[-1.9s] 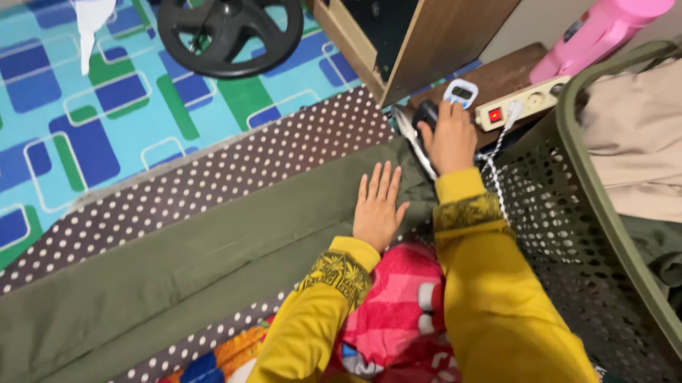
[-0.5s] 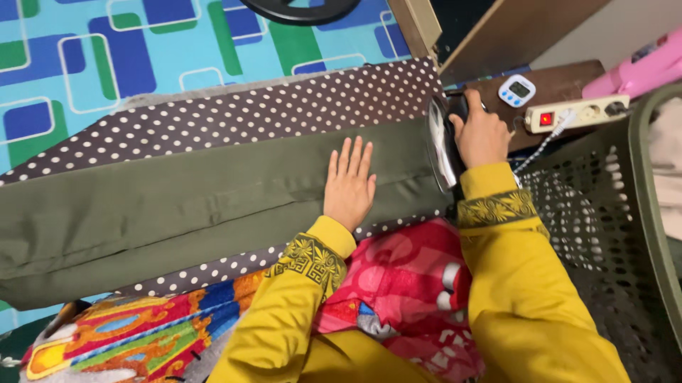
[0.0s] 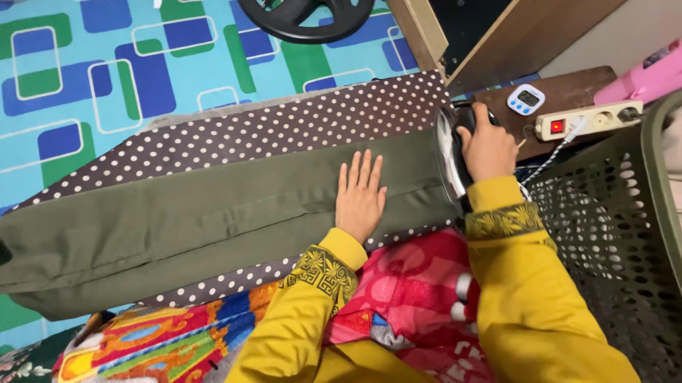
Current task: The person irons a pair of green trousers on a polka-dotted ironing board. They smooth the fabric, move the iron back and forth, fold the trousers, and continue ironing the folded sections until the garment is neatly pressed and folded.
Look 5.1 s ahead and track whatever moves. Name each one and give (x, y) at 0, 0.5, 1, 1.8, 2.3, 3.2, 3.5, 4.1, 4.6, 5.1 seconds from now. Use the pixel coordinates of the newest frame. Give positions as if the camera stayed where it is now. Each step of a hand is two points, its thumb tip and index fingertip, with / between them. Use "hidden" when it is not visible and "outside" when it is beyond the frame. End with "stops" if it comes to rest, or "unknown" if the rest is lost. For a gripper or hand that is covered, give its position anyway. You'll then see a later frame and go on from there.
black and silver clothes iron: (456, 153) (477, 171) (439, 169) (411, 171) (405, 164) (381, 191) (380, 192) (379, 194) (337, 194) (300, 191)
left hand: (385, 189)/(378, 157) (356, 202)/(347, 167) (335, 221)/(333, 193) (248, 218)/(240, 204) (247, 220)/(239, 206) (243, 223)/(238, 209) (237, 222)/(234, 207) (236, 222)/(232, 206) (233, 223)/(229, 208) (230, 224)/(225, 214)
right hand: (459, 128)/(477, 108) (479, 151)/(499, 131) (437, 149)/(449, 125) (403, 168)/(409, 142) (392, 159)/(405, 133) (368, 198)/(380, 173) (367, 196)/(382, 172) (366, 202)/(381, 178) (321, 199)/(336, 175) (278, 192)/(285, 166)

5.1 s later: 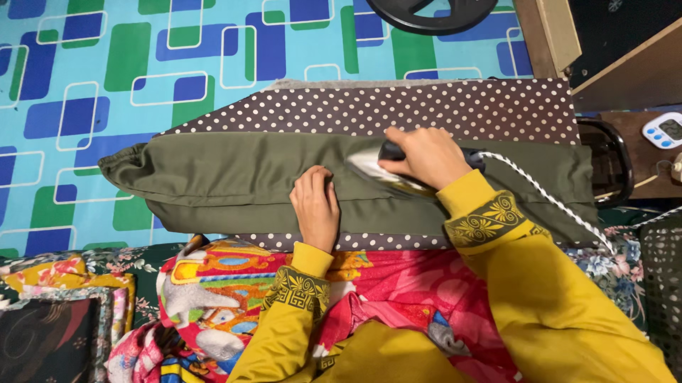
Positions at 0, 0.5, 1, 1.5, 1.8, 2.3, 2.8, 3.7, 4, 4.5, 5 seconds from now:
black and silver clothes iron: (403, 167) (456, 172) (379, 174) (382, 181) (398, 178) (329, 175) (329, 174) (312, 163) (283, 166) (279, 157) (320, 163)
olive green trousers: (343, 186) (343, 186) (343, 186) (343, 186) (343, 186) (343, 186) (343, 186) (319, 185) (326, 186) stops
left hand: (331, 184)/(329, 174) (311, 188)/(307, 172) (293, 193)/(288, 175) (292, 194)/(288, 180) (291, 191)/(285, 178) (280, 195)/(270, 189) (233, 180)/(224, 173) (109, 152)/(94, 145) (198, 163)/(191, 154) (218, 169)/(201, 149) (221, 169)/(205, 147)
right hand: (382, 164)/(393, 140) (440, 167)/(462, 141) (359, 172)/(376, 150) (364, 181)/(378, 156) (380, 174)/(398, 152) (308, 172)/(327, 152) (307, 173)/(322, 150) (289, 162)/(307, 141) (261, 164)/(283, 144) (258, 152)/(276, 129) (299, 154)/(314, 130)

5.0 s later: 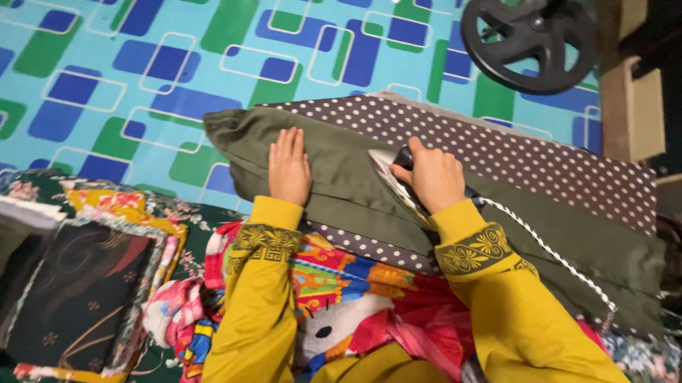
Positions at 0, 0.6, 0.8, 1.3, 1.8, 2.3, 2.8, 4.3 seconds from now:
black and silver clothes iron: (409, 183) (490, 224) (511, 234) (560, 257) (586, 255) (601, 258) (608, 264) (649, 289)
left hand: (305, 155)/(299, 130) (418, 190)/(417, 155) (447, 206)/(448, 171) (444, 212)/(452, 176) (501, 234)/(507, 201) (503, 232)/(508, 199) (507, 231)/(513, 198) (510, 231)/(518, 197)
right hand: (392, 168)/(415, 150) (476, 204)/(506, 191) (499, 214)/(531, 207) (554, 232)/(593, 227) (592, 229)/(636, 234) (613, 232)/(658, 241) (625, 238)/(669, 251) (650, 264)/outside

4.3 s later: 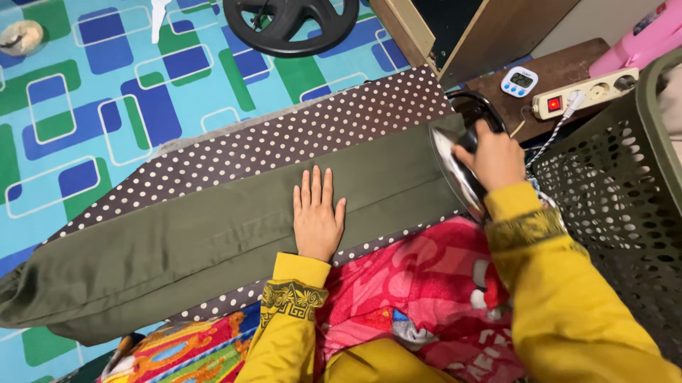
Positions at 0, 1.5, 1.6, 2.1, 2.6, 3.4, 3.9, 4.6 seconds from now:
black and silver clothes iron: (465, 168) (397, 192) (379, 198) (418, 175) (439, 167) (470, 163) (464, 151) (485, 120)
left hand: (343, 199)/(327, 169) (307, 219)/(298, 194) (302, 220)/(295, 197) (299, 219)/(293, 197) (397, 190)/(390, 157) stops
right hand: (453, 149)/(480, 132) (383, 175)/(401, 154) (366, 181)/(381, 159) (407, 149)/(433, 134) (422, 142)/(450, 127) (454, 145)/(485, 132) (452, 130)/(483, 114) (477, 106)/(504, 93)

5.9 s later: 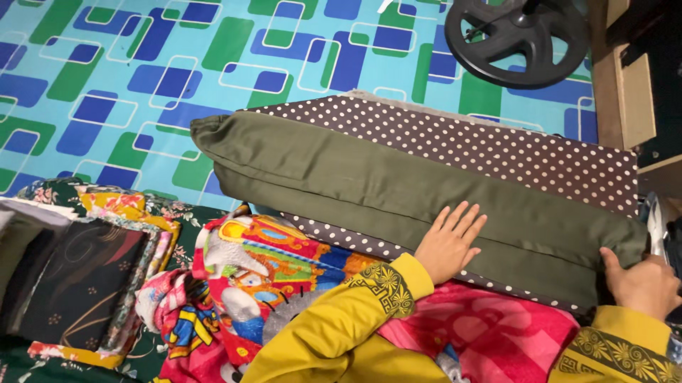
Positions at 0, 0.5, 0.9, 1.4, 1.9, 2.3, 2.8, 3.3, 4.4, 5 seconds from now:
olive green trousers: (394, 197) (402, 199) (400, 200) (395, 190) (409, 200) (414, 189) (414, 189) (387, 173) (385, 163) (381, 166)
left hand: (478, 251)/(483, 216) (487, 283)/(489, 226) (507, 279)/(515, 228) (531, 278)/(545, 228) (477, 255)/(483, 212) (403, 197)/(384, 166) (291, 167)/(280, 152) (232, 168)/(211, 171) (222, 163)/(229, 154) (201, 140)/(202, 135)
right hand: (603, 255)/(646, 270) (604, 262)/(645, 270) (612, 254)/(664, 255) (623, 242)/(653, 234) (667, 243)/outside (452, 198)/(467, 170) (317, 165)/(319, 149) (246, 132)/(253, 106) (257, 143)/(229, 117) (257, 141)/(229, 122)

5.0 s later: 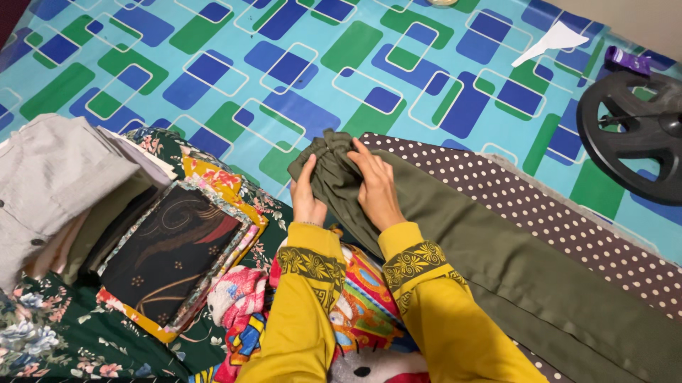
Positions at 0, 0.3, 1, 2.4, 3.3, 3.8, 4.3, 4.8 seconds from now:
olive green trousers: (490, 261) (495, 257) (488, 248) (599, 319) (597, 342) (615, 343) (651, 362) (637, 359)
left hand: (313, 158)/(314, 151) (312, 157)/(305, 152) (310, 153)/(307, 150) outside (548, 255)/(556, 227) (560, 359)/(584, 339) (533, 344)/(564, 339) (546, 349)/(561, 341)
right hand: (369, 181)/(351, 156) (363, 154)/(374, 144) (370, 149)/(363, 121) (662, 323)/(647, 291) outside outside outside outside

